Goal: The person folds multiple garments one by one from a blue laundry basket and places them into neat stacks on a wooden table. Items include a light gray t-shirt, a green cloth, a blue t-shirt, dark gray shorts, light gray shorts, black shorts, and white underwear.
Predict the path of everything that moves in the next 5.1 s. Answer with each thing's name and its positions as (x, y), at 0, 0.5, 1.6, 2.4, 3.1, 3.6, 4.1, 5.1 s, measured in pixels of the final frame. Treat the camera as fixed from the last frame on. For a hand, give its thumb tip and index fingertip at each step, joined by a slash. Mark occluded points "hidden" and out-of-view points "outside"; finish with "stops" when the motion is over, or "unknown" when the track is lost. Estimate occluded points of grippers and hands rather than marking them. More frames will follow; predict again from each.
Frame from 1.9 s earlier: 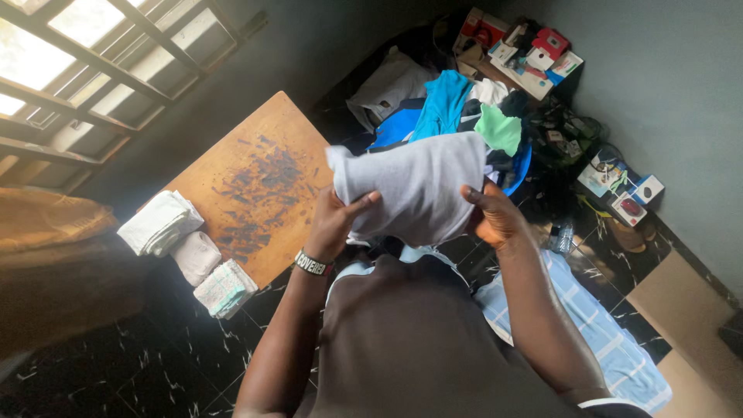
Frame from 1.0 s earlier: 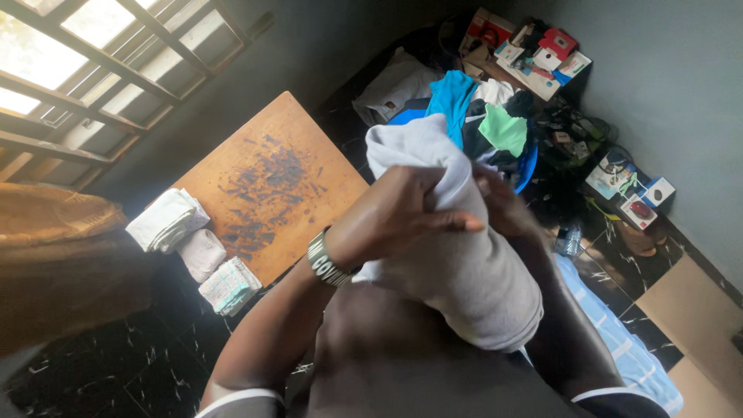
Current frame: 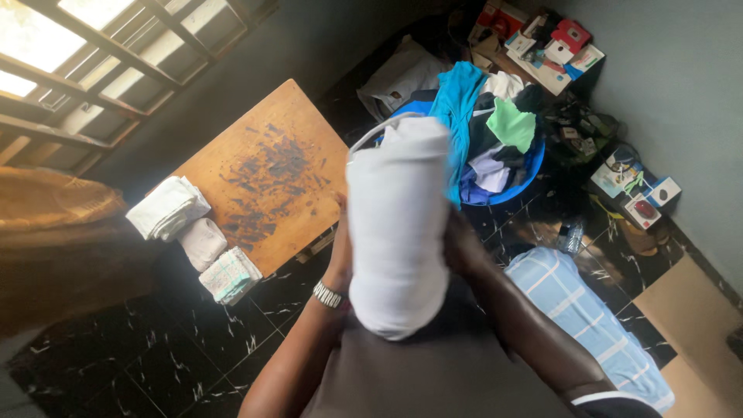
light gray garment: (397, 226) (341, 223) (345, 222) (339, 190) (291, 141) (273, 133) (266, 122) (275, 114)
left hand: (363, 199)/(373, 175) (332, 213)/(357, 201) (301, 240)/(313, 228) (296, 208)/(304, 203) (239, 142)/(246, 150) (255, 142)/(226, 131) (274, 142)/(253, 123) (311, 145)/(306, 134)
right hand: (440, 195)/(438, 182) (391, 192)/(386, 176) (365, 204)/(362, 204) (356, 151)/(349, 148) (298, 98)/(310, 102) (279, 105)/(284, 82) (277, 143)/(270, 119) (426, 160)/(429, 153)

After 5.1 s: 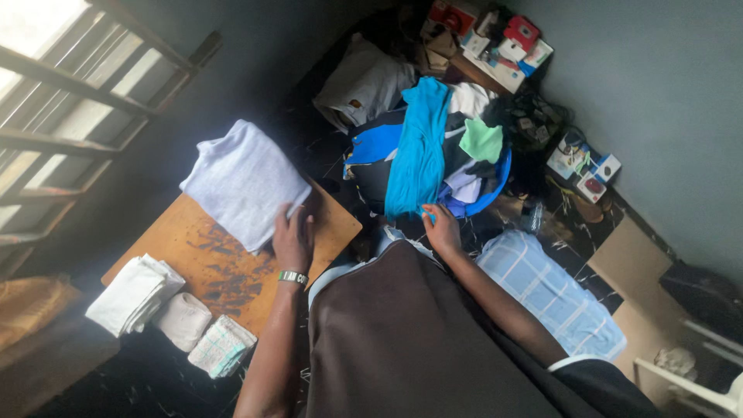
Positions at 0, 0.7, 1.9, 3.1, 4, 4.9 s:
small green cloth: (482, 140) (482, 140) (401, 202) (337, 315) (327, 307) (306, 311)
left hand: (309, 220)/(302, 209) (408, 237)/(397, 227) (413, 232)/(414, 225) (303, 395)/(302, 385) outside/(275, 398) outside/(206, 403)
right hand: (423, 213)/(425, 205) (464, 167)/(468, 150) (447, 206)/(448, 193) outside/(312, 414) outside/(294, 406) (304, 401)/(289, 382)

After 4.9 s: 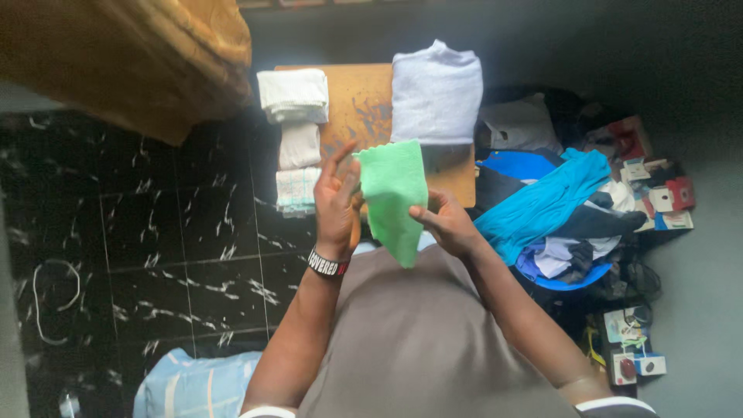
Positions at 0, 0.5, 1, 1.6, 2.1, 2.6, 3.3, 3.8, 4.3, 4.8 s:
small green cloth: (395, 197) (403, 198) (395, 191) (401, 211) (390, 206) (364, 199) (304, 191) (298, 188) (293, 189) (298, 196)
left hand: (358, 164)/(356, 142) (391, 201)/(375, 165) (378, 201)/(379, 181) (372, 200)/(371, 170) (366, 187)/(378, 184) (362, 206)/(356, 189) (289, 192)/(283, 188) (296, 205)/(298, 184) (315, 205)/(316, 186) (376, 201)/(373, 200)
right hand: (410, 211)/(397, 198) (415, 188)/(405, 176) (409, 194)/(405, 176) (426, 188)/(422, 175) (428, 185)/(407, 181) (382, 194)/(384, 195) (323, 190)/(325, 183) (330, 204)/(307, 192) (352, 220)/(345, 211) (473, 233)/(477, 226)

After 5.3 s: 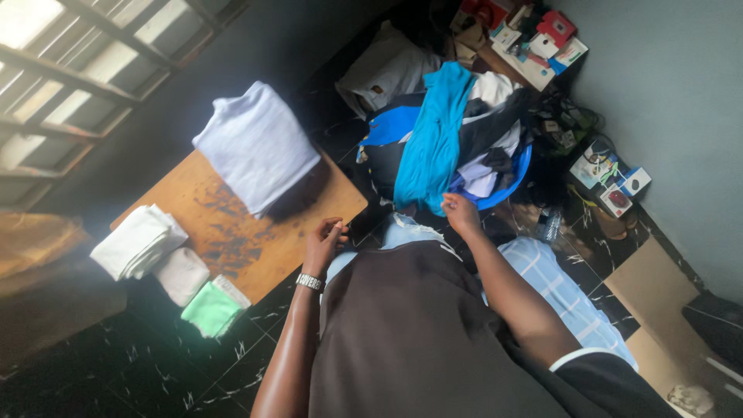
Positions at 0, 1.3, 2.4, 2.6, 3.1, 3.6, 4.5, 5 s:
turquoise blue t-shirt: (433, 139) (448, 128) (457, 143) (453, 153) (349, 217) (336, 221) (314, 243) (335, 234)
left hand: (340, 224)/(342, 220) (409, 190)/(405, 186) (370, 154)/(391, 152) (317, 181)/(342, 169) (89, 297)/(137, 274) (104, 302)/(101, 298) (64, 332)/(38, 328) (57, 328)/(8, 332)
right hand: (438, 201)/(442, 190) (461, 132)/(452, 135) (549, 100)/(530, 92) (557, 92)/(534, 84) (531, 104)/(519, 83) (477, 124)/(487, 103) (518, 107)/(526, 98) (517, 130)/(555, 100)

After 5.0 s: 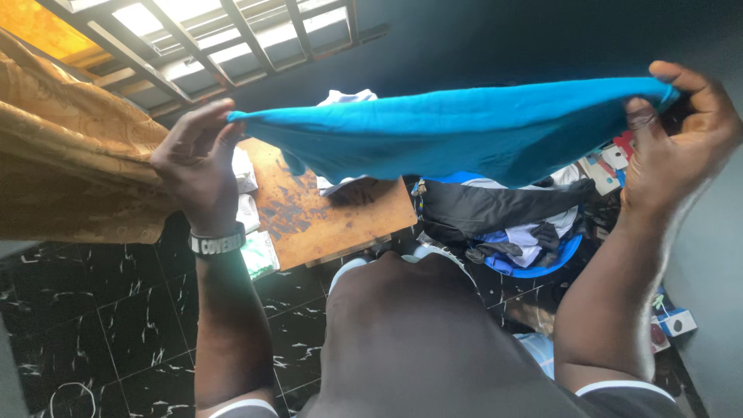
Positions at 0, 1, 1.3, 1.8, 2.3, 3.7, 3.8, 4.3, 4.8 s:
turquoise blue t-shirt: (447, 131) (459, 159) (449, 172) (463, 168) (474, 188) (430, 178) (432, 182) (468, 214) (474, 211)
left hand: (242, 117)/(225, 98) (269, 115)/(274, 105) (357, 147)/(368, 135) (441, 185)/(446, 174) (449, 187)/(452, 181) (357, 139)/(362, 139) (354, 134)/(360, 135) (460, 138)/(462, 126) (433, 174)/(422, 178)
right hand: (612, 99)/(649, 81) (647, 102)/(652, 90) (523, 157)/(525, 149) (467, 197)/(469, 171) (468, 218)/(469, 195) (496, 218)/(511, 204) (492, 216)/(507, 208) (468, 209)/(458, 198) (492, 210)/(473, 202)

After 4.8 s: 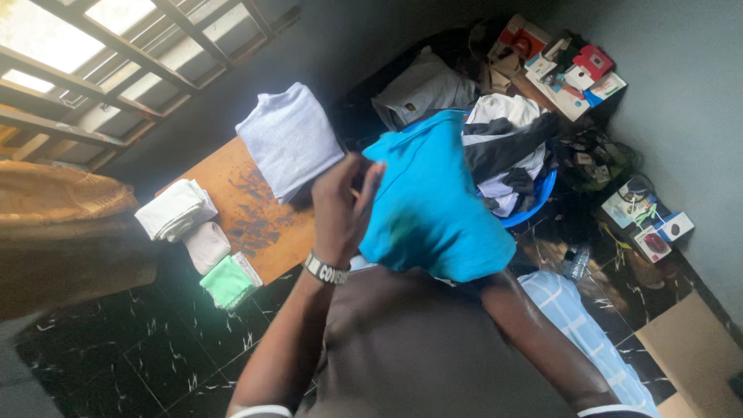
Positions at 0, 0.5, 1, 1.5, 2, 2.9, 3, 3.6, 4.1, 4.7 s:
turquoise blue t-shirt: (432, 200) (435, 203) (398, 199) (401, 199) (425, 233) (377, 241) (362, 237) (351, 232) (342, 205) (346, 199)
left hand: (381, 172)/(371, 178) (393, 221)/(399, 211) (346, 185)/(360, 196) (363, 213)/(362, 198) (403, 218)/(401, 210) (332, 238)/(340, 227) (320, 238)/(328, 228) (328, 244)/(322, 235) (325, 221)/(316, 213) (327, 224)/(309, 217)
right hand: (448, 195)/(429, 190) (467, 184)/(438, 185) (492, 157)/(446, 173) (490, 216)/(485, 196) (446, 209)/(411, 220) (408, 186)/(373, 218) (411, 174)/(374, 204) (384, 208)/(385, 194) (369, 189)/(365, 162) (386, 195)/(376, 176)

